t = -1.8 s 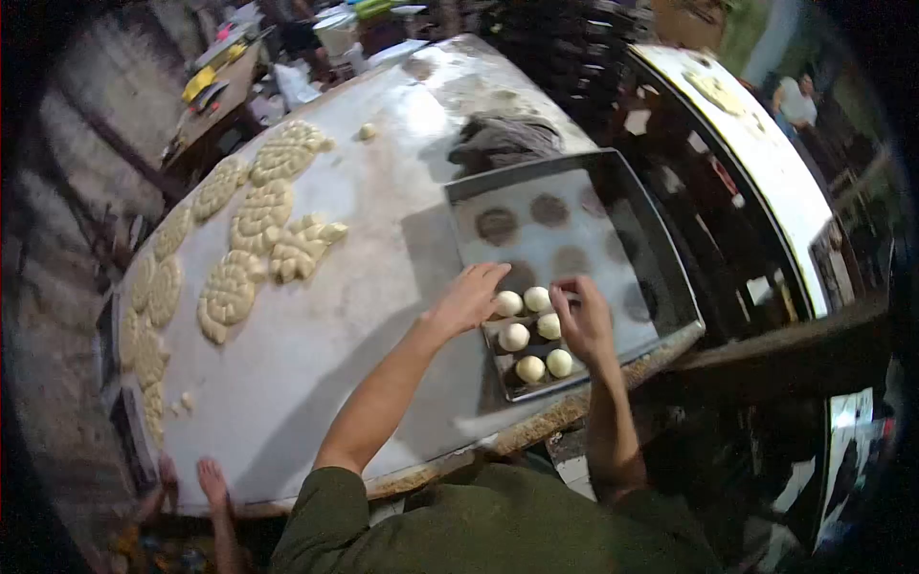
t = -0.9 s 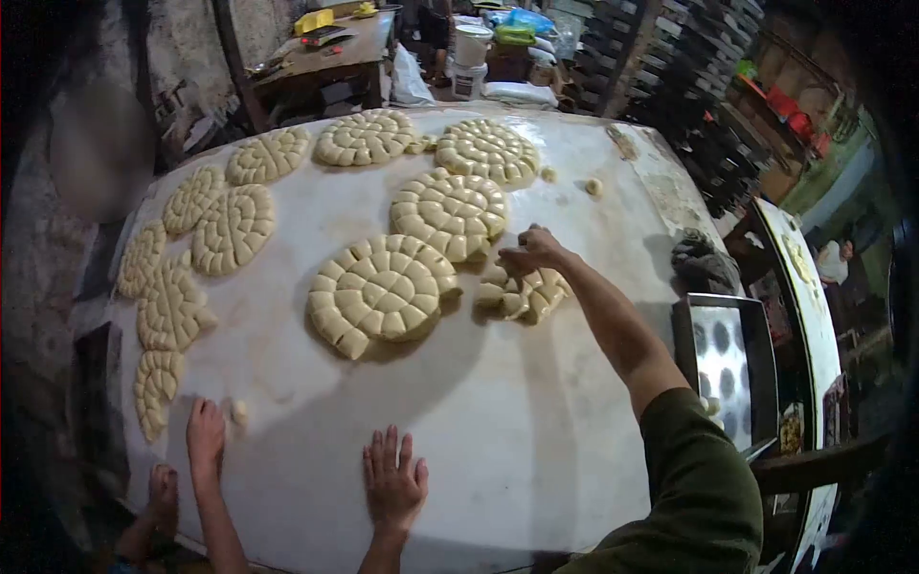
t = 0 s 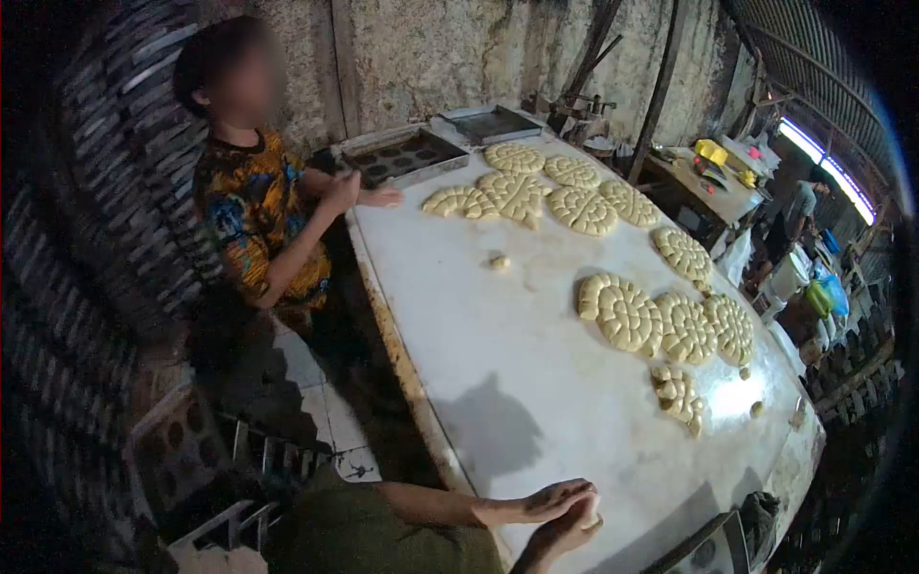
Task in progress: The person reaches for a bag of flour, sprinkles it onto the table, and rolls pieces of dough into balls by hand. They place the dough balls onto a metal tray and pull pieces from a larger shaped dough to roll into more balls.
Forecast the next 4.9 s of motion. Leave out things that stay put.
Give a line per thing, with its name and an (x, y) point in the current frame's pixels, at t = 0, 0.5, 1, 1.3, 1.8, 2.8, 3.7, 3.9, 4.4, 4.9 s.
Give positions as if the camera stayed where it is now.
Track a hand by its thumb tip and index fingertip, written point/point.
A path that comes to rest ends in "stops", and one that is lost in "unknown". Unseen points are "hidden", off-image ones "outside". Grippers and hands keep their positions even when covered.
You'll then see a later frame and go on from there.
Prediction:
dough ball: hidden hidden (503, 376) (481, 431) (494, 417) (519, 388) (681, 567) stops
dough ball: (589, 509) (567, 471) (557, 519) (509, 491) (525, 521) (545, 493) outside stops
left hand: (589, 490)/(593, 492) (572, 459)/(574, 459) (521, 388)/(517, 377) (504, 444)/(496, 436) (508, 398)/(505, 388) (539, 400)/(533, 393) (678, 573)/(690, 570) (707, 567)/(730, 554) (505, 359)/(506, 334) (510, 355)/(511, 330)
right hand: (586, 492)/(591, 492) (570, 450)/(570, 454) (560, 494)/(570, 500) (510, 476)/(524, 470) (526, 506)/(538, 498) (549, 486)/(556, 483) outside outside (694, 438)/(696, 441) (679, 442)/(669, 446)

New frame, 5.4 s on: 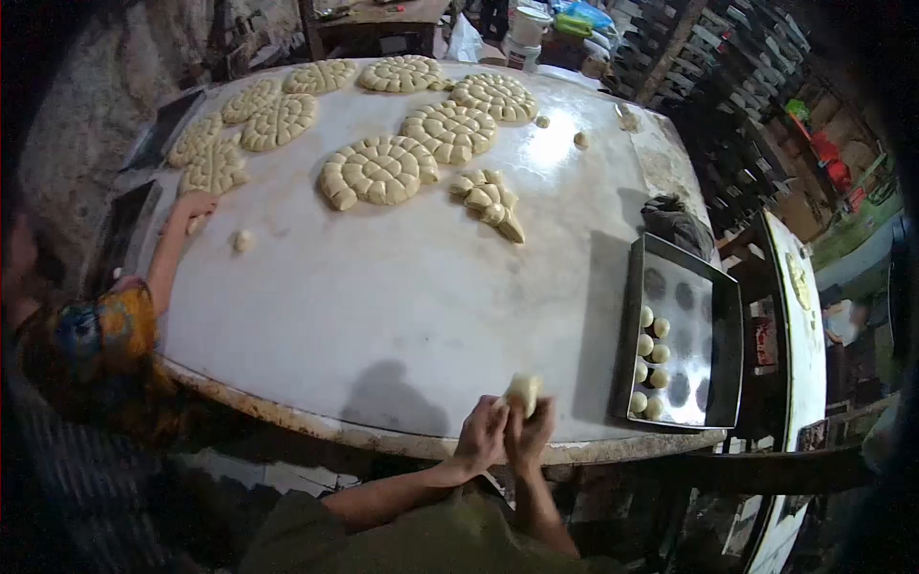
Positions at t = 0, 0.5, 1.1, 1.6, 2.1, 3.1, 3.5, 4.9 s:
small segmented dough slab: (490, 201) (490, 201) (490, 201) (490, 201) (490, 201) (490, 201) (490, 201) (470, 265)
dough ball: hidden (313, 369) (348, 337) (328, 368) (307, 328) (669, 282) (647, 293) (647, 293)
dough ball: (523, 395) (512, 366) (428, 362) (423, 394) (469, 370) (658, 301) stops
left hand: (509, 406)/(505, 402) (324, 350)/(315, 344) (373, 325)/(362, 325) (350, 356)/(345, 356) (336, 317)/(328, 319) (671, 289)/(676, 274) (667, 273)/(674, 256) (356, 335)/(347, 327)
right hand: (516, 395)/(524, 397) (481, 351)/(500, 346) (412, 347)/(420, 343) (408, 387)/(409, 372) (446, 365)/(452, 351) (655, 309)/(663, 298) (722, 327)/(729, 320) (476, 337)/(480, 339)

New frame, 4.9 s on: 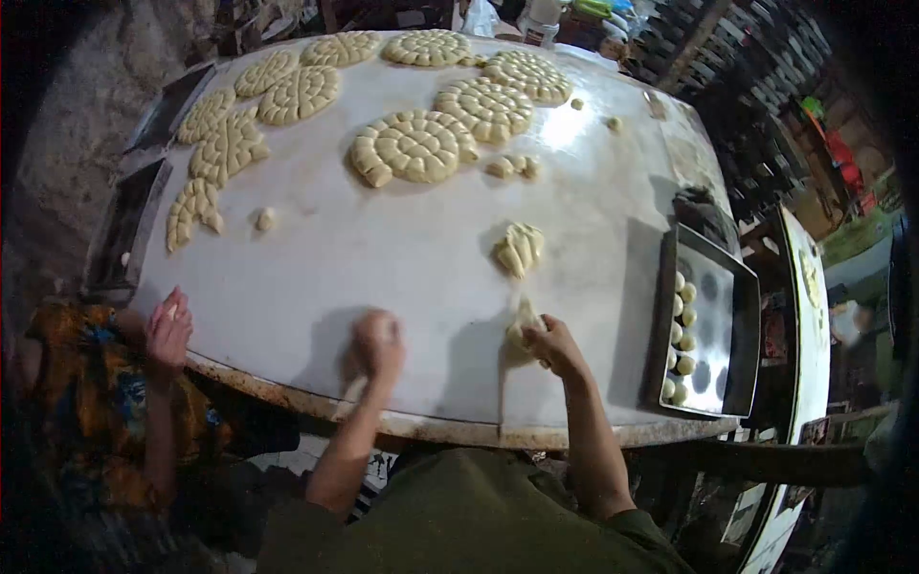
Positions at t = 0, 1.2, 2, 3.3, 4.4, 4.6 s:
dough ball: (378, 336) (357, 372) (385, 356) (394, 306) (680, 250) (676, 253)
dough ball: (524, 329) (494, 409) (475, 391) (535, 361) (690, 267) (690, 269)
left hand: (397, 319)/(388, 311) (380, 362)/(375, 359) (413, 357)/(408, 350) (417, 305)/(411, 301) (693, 258)/(696, 247) (689, 255)/(693, 242)
right hand: (525, 323)/(526, 324) (482, 399)/(473, 382) (465, 378)/(470, 367) (520, 350)/(530, 344) (695, 268)/(705, 260) (735, 295)/(748, 287)

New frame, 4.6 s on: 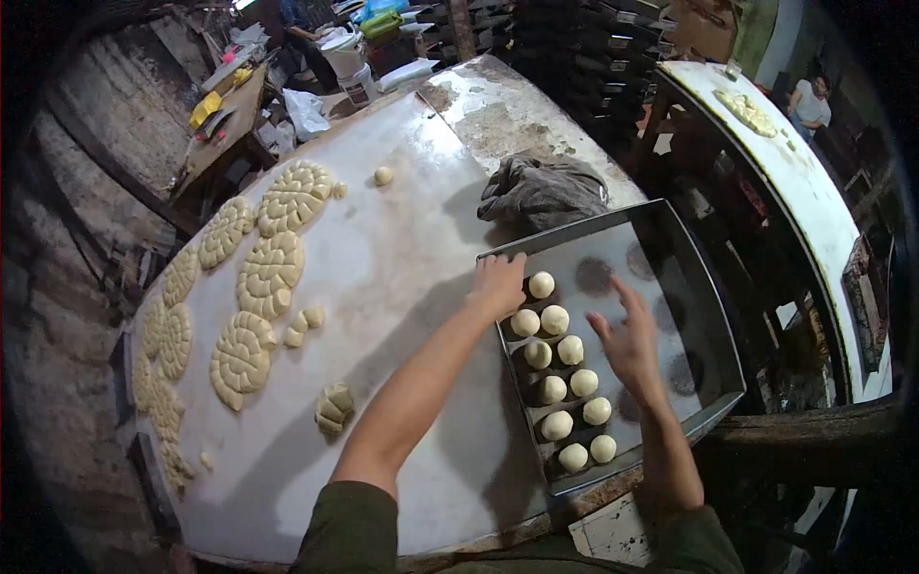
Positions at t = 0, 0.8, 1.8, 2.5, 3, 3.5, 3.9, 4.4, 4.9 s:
dough ball: hidden hidden hidden (303, 555) (304, 553) (309, 540) (300, 553) (273, 530) (302, 520)
dough ball: hidden hidden (494, 571) outside (396, 523) (383, 543) (412, 518) (372, 493) (366, 485)
small dough lump: hidden hidden (318, 434) (302, 359) stops
left hand: (516, 283)/(516, 258) (304, 469)/(296, 459) (271, 477)/(268, 469) (290, 544)/(291, 543) (310, 544)/(307, 542) (307, 525)/(305, 522) (299, 541)/(296, 541) (272, 522)/(271, 520) (307, 513)/(306, 512)
right hand: (594, 311)/(617, 277) (314, 402)/(303, 380) (499, 566)/(507, 564) outside (385, 514)/(381, 506) (375, 550)/(369, 534) (400, 523)/(394, 513) (361, 493)/(361, 490) (349, 475)/(360, 475)

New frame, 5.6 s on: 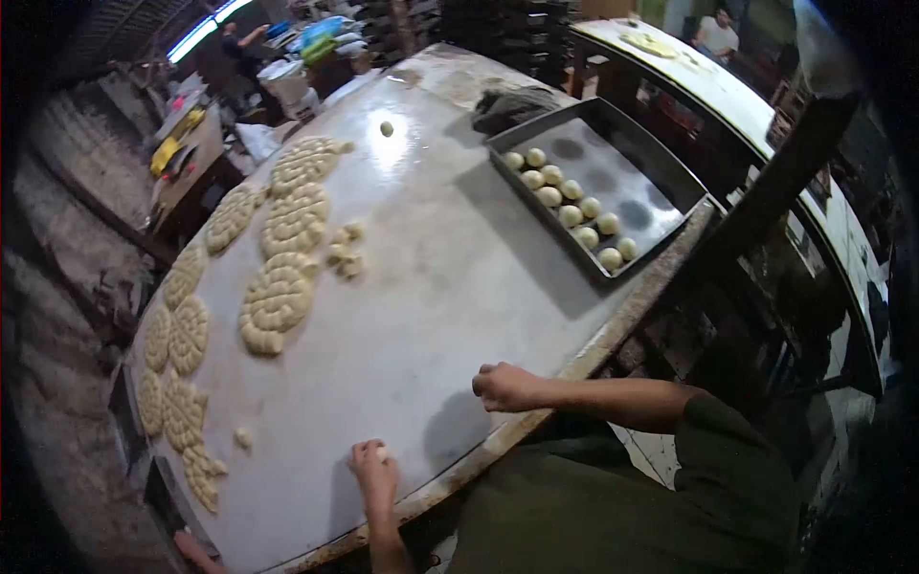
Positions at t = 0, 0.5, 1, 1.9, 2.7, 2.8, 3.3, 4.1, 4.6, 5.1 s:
dough ball: (381, 455) (589, 213) (656, 222) stops
dough ball: (490, 386) (639, 234) stops
dough ball: hidden hidden hidden hidden hidden (479, 427) (382, 494) (366, 483) (356, 473) (449, 441)
dough ball: hidden hidden hidden (346, 251) (455, 364) (413, 320) (411, 422) (524, 371) (489, 336) hidden
left hand: (387, 457)/(381, 445) (597, 220)/(588, 202) (635, 194)/(624, 179) (308, 448)/(288, 447) (480, 394)/(464, 385) (480, 413)/(470, 404) (380, 484)/(381, 480) (370, 458)/(366, 464) (355, 450)/(353, 458) (431, 426)/(444, 424)
right hand: (491, 396)/(486, 385) (636, 231)/(637, 222) (676, 231)/(676, 220) (349, 239)/(349, 233) (464, 344)/(434, 340) (416, 297)/(389, 309) (390, 412)/(402, 411) (508, 378)/(496, 368) (468, 342)/(462, 327) (476, 441)/(444, 422)

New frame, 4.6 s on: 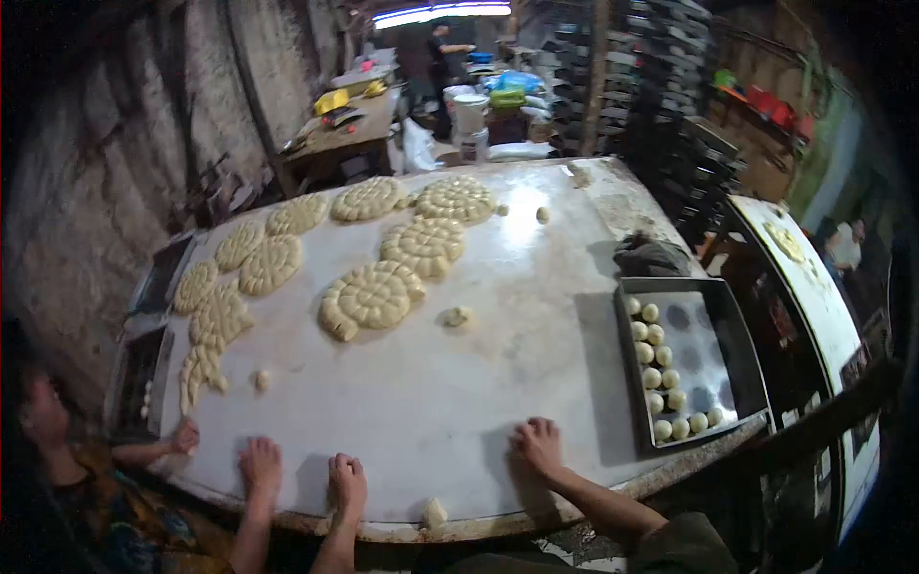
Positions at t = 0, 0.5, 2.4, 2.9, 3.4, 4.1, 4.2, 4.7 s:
dough ball: (346, 476) (456, 505) hidden hidden (318, 450) (416, 421) (426, 432) (390, 546)
dough ball: (534, 442) hidden (528, 452) (515, 486) (527, 464) hidden hidden hidden
small dough piece: (434, 512) (434, 512) (434, 512) (434, 512) (434, 512) (435, 405) (448, 420) (493, 519)
left hand: (359, 459)/(353, 464) (445, 484)/(456, 488) (458, 511)/(446, 500) (370, 470)/(360, 465) (334, 436)/(326, 438) (432, 406)/(425, 396) (445, 424)/(441, 416) (402, 544)/(410, 541)
right hand: (514, 436)/(517, 422) (483, 518)/(467, 489) (513, 450)/(510, 440) (501, 484)/(500, 476) (510, 457)/(516, 451) (451, 408)/(442, 382) (446, 425)/(432, 399) (493, 518)/(480, 521)

